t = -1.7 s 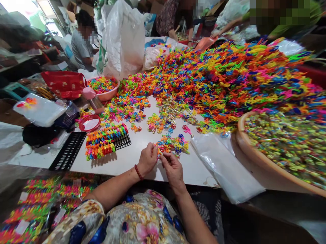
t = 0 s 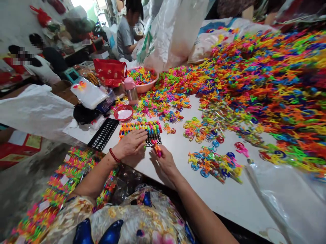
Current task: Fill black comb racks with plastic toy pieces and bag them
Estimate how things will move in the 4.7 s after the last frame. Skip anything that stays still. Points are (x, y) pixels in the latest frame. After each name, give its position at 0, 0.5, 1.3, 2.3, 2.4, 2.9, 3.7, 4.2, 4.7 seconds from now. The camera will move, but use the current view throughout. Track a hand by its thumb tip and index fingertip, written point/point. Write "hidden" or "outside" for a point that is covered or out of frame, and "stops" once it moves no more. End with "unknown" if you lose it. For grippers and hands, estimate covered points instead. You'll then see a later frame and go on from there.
bunch of pink, orange and yellow plastic toy pieces: (157, 150) (147, 141) (161, 148) hidden hidden hidden hidden hidden hidden
bunch of orange and blue plastic toy pieces: hidden hidden hidden (219, 167) (217, 168) (168, 149) (165, 149) hidden hidden
bunch of blue, yellow and green plastic toy pieces: hidden hidden hidden hidden hidden (196, 159) (196, 159) (197, 157) (173, 146)
left hand: (145, 143)/(150, 137) (143, 143)/(149, 131) (157, 148)/(164, 137) (163, 152)/(163, 149) (163, 152)/(162, 149) (164, 153)/(165, 145) (165, 152)/(169, 144) (164, 153)/(165, 150) (165, 153)/(168, 149)
right hand: (153, 150)/(153, 152) (145, 144)/(144, 143) (156, 148)/(157, 149) (219, 176)/(217, 175) (216, 174)/(213, 170) (163, 150)/(162, 148) (164, 150)/(160, 148) (201, 164)/(198, 164) (166, 148)/(165, 149)

